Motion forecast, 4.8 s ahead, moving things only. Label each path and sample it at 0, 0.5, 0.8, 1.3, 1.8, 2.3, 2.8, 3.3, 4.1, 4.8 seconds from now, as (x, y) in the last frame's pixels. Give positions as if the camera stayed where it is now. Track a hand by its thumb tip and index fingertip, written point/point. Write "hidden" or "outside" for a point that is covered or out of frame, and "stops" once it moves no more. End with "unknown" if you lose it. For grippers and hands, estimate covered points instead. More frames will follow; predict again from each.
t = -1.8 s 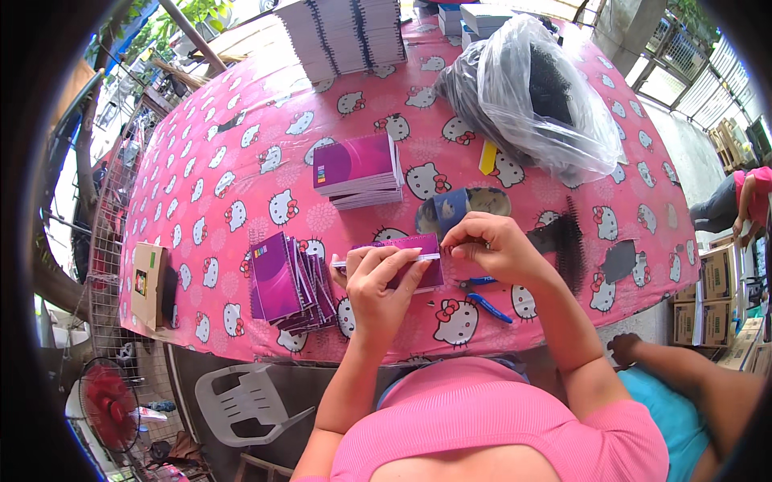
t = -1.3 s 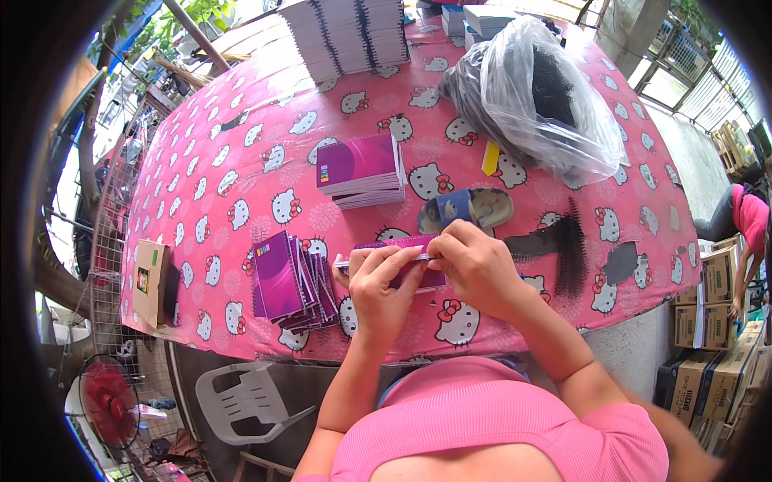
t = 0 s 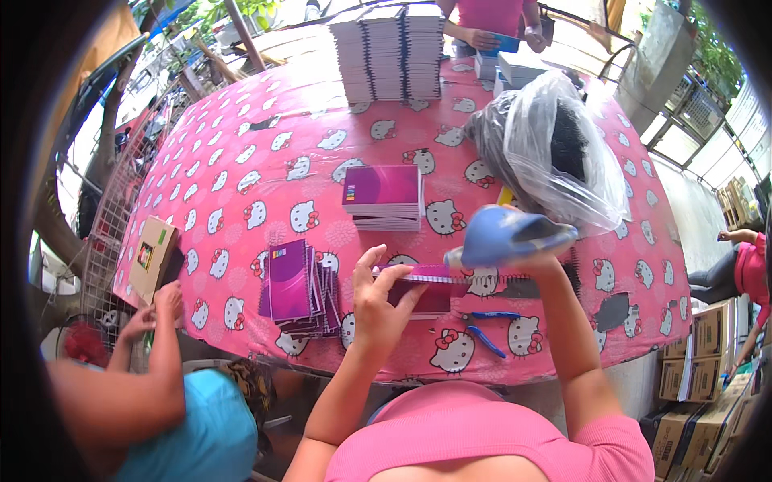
blue slide sandal: (509, 239) (442, 253) (486, 233) (488, 256) stops
blue-handled cutting pliers: (482, 327) (482, 327) (482, 327) (477, 329) (425, 345) (474, 344) stops
purple notebook: (420, 280) (419, 286) (428, 284) (406, 283) (402, 288) (284, 274) stops
purple notebook: (428, 302) (428, 302) (428, 302) (428, 302) (428, 302) (428, 302) (428, 302) (395, 281) (391, 293) (388, 295)
black spiral binding coil: (464, 281) (427, 282) (431, 276) (427, 284) (428, 289) (303, 272) stops
left hand: (421, 286)/(410, 264) (387, 288)/(380, 263) (393, 286)/(387, 272) (418, 317)/(410, 308) (405, 318)/(403, 314) (261, 298)/(255, 301) outside/(354, 466) (305, 411)/(345, 349) (420, 294)/(412, 270) (435, 287)/(429, 276)
right hand: (481, 249)/(480, 230) (463, 256)/(448, 234) (513, 248)/(509, 225) (483, 350)/(490, 319) (465, 347)/(449, 337) (500, 340)/(512, 307) (487, 311)/(492, 286) (442, 278)/(453, 262) (430, 294)/(441, 281) (581, 271)/(589, 272)

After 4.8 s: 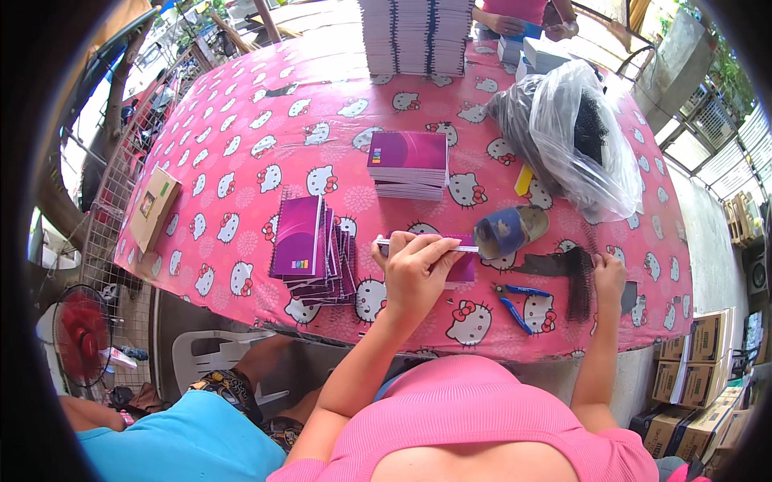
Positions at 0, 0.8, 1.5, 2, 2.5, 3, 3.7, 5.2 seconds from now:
blue slide sandal: (510, 230) (510, 230) (510, 230) (510, 230) (511, 217) (489, 220) (450, 210) (503, 222)
purple notebook: (432, 247) (436, 251) (437, 246) (435, 247) (445, 248) (451, 249) (437, 253) (327, 229)
black spiral binding coil: (594, 247) (508, 246) (481, 254) (463, 250) (484, 253) (472, 252) (453, 244) (331, 227)
left hand: (460, 254)/(454, 242) (460, 257)/(453, 245) (455, 258)/(453, 242) (451, 257)/(452, 240) (460, 259)/(450, 233) (464, 257)/(452, 226) (408, 250)/(400, 227) (293, 233)/(280, 214)
right hand: (594, 256)/(601, 257) (505, 258)/(503, 242) (471, 259)/(476, 242) (464, 250)/(473, 246) (531, 234)/(536, 212) (508, 228)/(508, 205) (473, 235)/(458, 210) (513, 312)/(528, 288)

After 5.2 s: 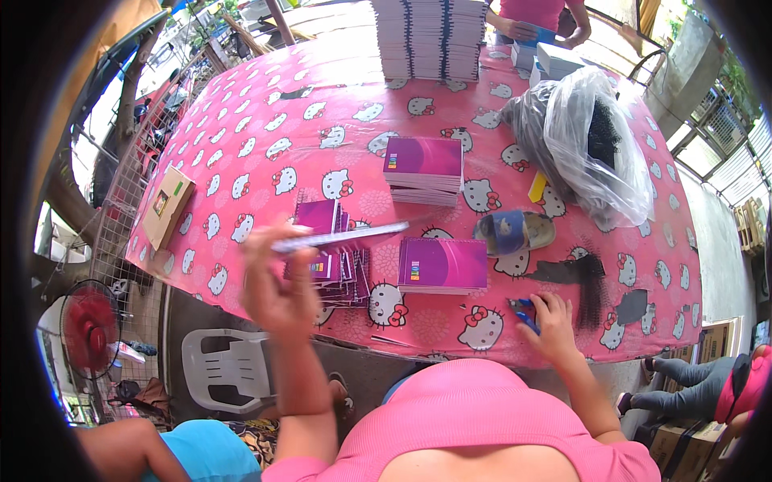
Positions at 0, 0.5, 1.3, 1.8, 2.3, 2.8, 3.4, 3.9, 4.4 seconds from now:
blue-handled cutting pliers: (523, 312) (543, 304) stops
purple notebook: (338, 237) (306, 244) (310, 233) stops
purple notebook: (444, 264) (442, 263) (449, 251) (460, 249) (455, 247) (446, 251) (455, 249) (454, 245) (453, 252)
black spiral binding coil: hidden hidden hidden hidden (595, 257) (520, 252) (507, 260) (489, 257) (481, 265)
left hand: (304, 241)/(291, 223) (328, 204)/(317, 172) (308, 222)/(302, 222) (464, 265)/(465, 251) (467, 262)/(463, 251) (466, 262)/(461, 250) (468, 265)/(462, 252) (464, 265)/(461, 249) (462, 272)/(456, 246)
right hand: (522, 318)/(537, 294) (475, 261)/(489, 247) (463, 260)/(476, 250) (459, 272)/(473, 260) (594, 264)/(602, 263) (520, 267)/(518, 245) (494, 263)/(485, 250) (482, 262)/(485, 253) (505, 250)/(502, 228)

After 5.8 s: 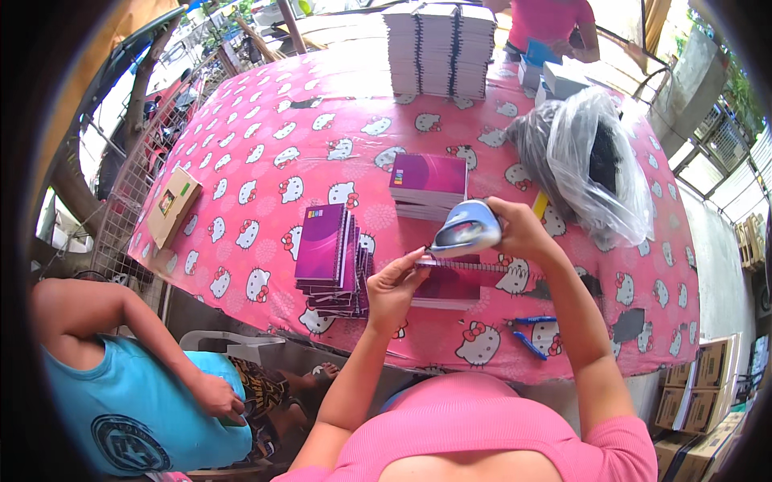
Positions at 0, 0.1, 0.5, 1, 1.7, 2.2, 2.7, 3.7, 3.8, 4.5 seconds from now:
blue slide sandal: (466, 230) (474, 244) (518, 209) (516, 243) stops
blue-handled cutting pliers: (526, 331) (526, 331) (526, 331) (523, 330) (500, 314) (519, 332) stops
purple notebook: (456, 268) (451, 273) (455, 269) (449, 271) (421, 259) (333, 244) (362, 245) (362, 245) (362, 245) (370, 234)
purple notebook: (449, 287) (449, 287) (449, 287) (449, 287) (449, 287) (449, 287) (469, 267) (453, 268) (452, 268) (436, 268)
stack of purple spiral notebooks: (333, 263) (333, 263) (333, 263) (333, 263) (333, 263) (333, 263) (333, 263) (361, 262) stops
black spiral binding coil: (470, 265) (457, 270) (465, 263) (462, 274) (390, 255) (352, 244) (366, 239) hidden hidden hidden
left hand: (425, 271)/(420, 246) (424, 271)/(420, 247) (427, 272)/(423, 257) (456, 298)/(450, 289) (352, 262)/(342, 274) (308, 264)/(297, 260) (375, 267)/(339, 230) (368, 241)/(329, 217) (363, 247)/(323, 222) (390, 229)/(351, 222)
right hand: (486, 244)/(478, 221) (485, 254)/(476, 231) (527, 233)/(533, 213) (513, 345)/(526, 321) (493, 329)/(501, 302) (483, 283)/(498, 270) (488, 272)/(499, 262) (474, 267)/(488, 247) (474, 266)/(492, 243) (392, 251)/(414, 238)

